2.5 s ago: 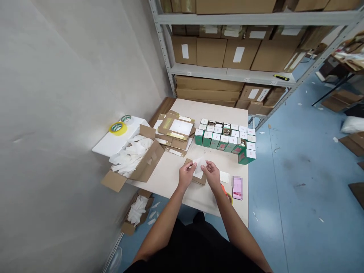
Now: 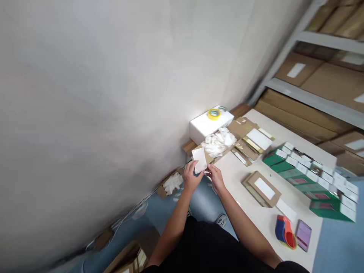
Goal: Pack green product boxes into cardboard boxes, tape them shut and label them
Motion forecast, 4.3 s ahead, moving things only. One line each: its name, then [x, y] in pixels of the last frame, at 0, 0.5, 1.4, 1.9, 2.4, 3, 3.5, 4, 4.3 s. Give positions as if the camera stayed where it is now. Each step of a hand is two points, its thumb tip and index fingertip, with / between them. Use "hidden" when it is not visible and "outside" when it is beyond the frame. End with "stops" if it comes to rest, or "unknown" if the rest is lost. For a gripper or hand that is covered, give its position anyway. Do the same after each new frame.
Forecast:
white adhesive label: [199, 160] [270, 169] [277, 189] [273, 191] [272, 191] [271, 191] [270, 191] [265, 187] [266, 183]
small flat taped cardboard box: [262, 189] [262, 189] [262, 189] [262, 189] [262, 189] [262, 189] [262, 189] [257, 181] [256, 181]
left hand: [203, 170]/[200, 162] [265, 183]/[258, 162] [270, 189]/[270, 189] [265, 189]/[267, 190] [264, 189]/[266, 191] [263, 190]/[265, 190] [265, 195]/[271, 192] [244, 184]/[250, 176] [246, 177]/[251, 172]
right hand: [207, 165]/[205, 168] [275, 178]/[268, 178] [276, 196]/[278, 198] [273, 198]/[278, 203] [272, 198]/[277, 203] [270, 199]/[274, 201] [270, 198]/[270, 200] [266, 195]/[266, 194] [268, 191]/[269, 192]

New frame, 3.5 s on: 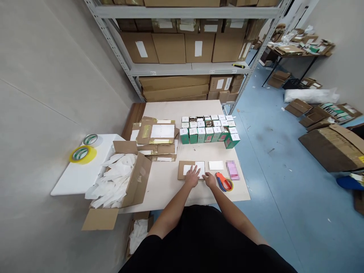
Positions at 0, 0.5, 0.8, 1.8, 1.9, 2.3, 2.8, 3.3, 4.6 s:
white adhesive label: [200, 169] [195, 171] [192, 169] hidden hidden hidden hidden hidden hidden
small flat taped cardboard box: [192, 170] [188, 172] [185, 176] [185, 177] [185, 179] [187, 175] [167, 179] outside hidden
left hand: [199, 177]/[201, 169] [180, 186]/[181, 173] [175, 181]/[176, 172] [174, 179]/[165, 178] [173, 178]/[165, 177] [194, 187]/[183, 176] [178, 194]/[160, 185] outside outside
right hand: [203, 175]/[205, 175] [199, 177]/[200, 174] [196, 174]/[200, 171] [194, 180]/[197, 167] [195, 182]/[196, 171] [197, 186]/[194, 173] [182, 188]/[177, 175] outside outside

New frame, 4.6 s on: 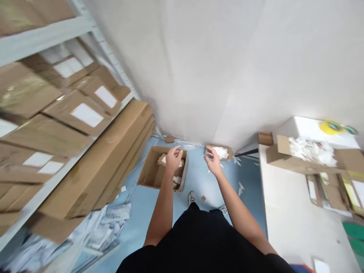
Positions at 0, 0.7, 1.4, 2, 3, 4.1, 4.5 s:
orange and blue tape dispenser: [299, 269] [299, 269] [299, 269] [296, 262] outside outside outside
left hand: [181, 151]/[180, 146] [306, 171]/[309, 165] [352, 206]/[359, 206] [320, 216]/[322, 220] outside outside outside
right hand: [206, 156]/[206, 148] [322, 193]/[329, 188] [357, 247]/outside [287, 248]/[292, 253] outside outside outside

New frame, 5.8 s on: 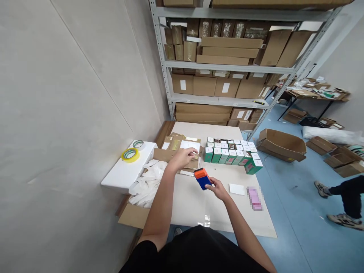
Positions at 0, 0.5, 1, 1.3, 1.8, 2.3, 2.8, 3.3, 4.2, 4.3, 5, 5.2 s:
orange and blue tape dispenser: [202, 178] [204, 162] [197, 159] [198, 157] [173, 163] [136, 171] [126, 174] [123, 170] stops
strip of clear tape: hidden hidden hidden [194, 169] [155, 171] [112, 191] [75, 216] [100, 193] [179, 173] [178, 174] [164, 184] [165, 185]
left hand: [195, 156]/[198, 154] [205, 175]/[211, 163] [197, 177]/[203, 163] [194, 180]/[196, 167] [157, 171]/[156, 173] [110, 191]/[115, 187] [73, 218]/[79, 213] [98, 196]/[105, 190] [179, 174]/[180, 170] [177, 176]/[174, 168] [163, 186]/[163, 178] [163, 185]/[162, 177]
right hand: [205, 185]/[204, 181] [204, 168]/[205, 169] [196, 167]/[197, 168] [196, 163]/[198, 163] [172, 171]/[174, 167] [137, 177]/[139, 175] [129, 179]/[128, 174] [117, 181]/[117, 177] [179, 172]/[180, 174] [180, 172]/[181, 174] [163, 185]/[166, 186] [165, 184]/[171, 184]

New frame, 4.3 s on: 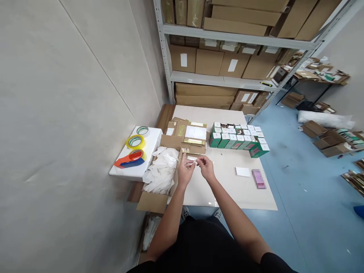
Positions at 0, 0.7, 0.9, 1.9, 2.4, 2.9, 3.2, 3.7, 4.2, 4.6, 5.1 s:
strip of clear tape: [195, 162] [177, 171] [177, 171] hidden hidden hidden hidden hidden hidden hidden hidden
green and white product box: [260, 149] [260, 149] [260, 149] [260, 149] [260, 146] [253, 148] [242, 150] [221, 167] [219, 172] stops
left hand: [193, 163]/[189, 155] [176, 172]/[175, 165] [176, 172]/[174, 164] [256, 151]/[257, 144] [260, 153]/[260, 145] [254, 150]/[253, 144] [242, 151]/[242, 146] [218, 170]/[219, 165] [216, 168]/[219, 167] [222, 176]/[221, 170] [224, 175]/[222, 171]
right hand: [197, 159]/[197, 161] [177, 171]/[178, 172] [178, 170]/[183, 170] [269, 148]/[269, 144] [267, 151]/[268, 146] [259, 152]/[257, 145] [248, 153]/[246, 147] [227, 171]/[224, 167] [226, 175]/[224, 168] [224, 180]/[223, 170] [225, 181]/[224, 170]

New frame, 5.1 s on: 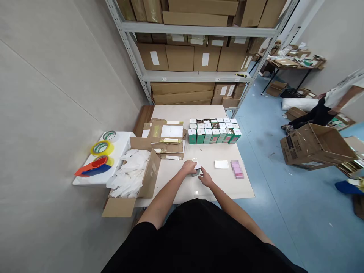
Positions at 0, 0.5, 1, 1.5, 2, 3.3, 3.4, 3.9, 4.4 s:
light green bottle: hidden hidden [194, 168] [197, 168] [197, 167] [201, 149] [199, 148] [201, 146] [203, 141]
left hand: [197, 172]/[196, 168] [189, 162]/[188, 161] [192, 165]/[194, 162] [197, 177]/[195, 161] [196, 175]/[194, 163] [195, 144]/[185, 130] [206, 147]/[191, 127] [204, 138]/[189, 121] [206, 135]/[192, 117]
right hand: [199, 177]/[200, 166] [198, 179]/[199, 168] [197, 171]/[199, 170] [202, 168]/[202, 171] [196, 171]/[199, 166] [200, 135]/[205, 134] [199, 134]/[204, 132] [200, 159]/[202, 136] [202, 156]/[211, 132]

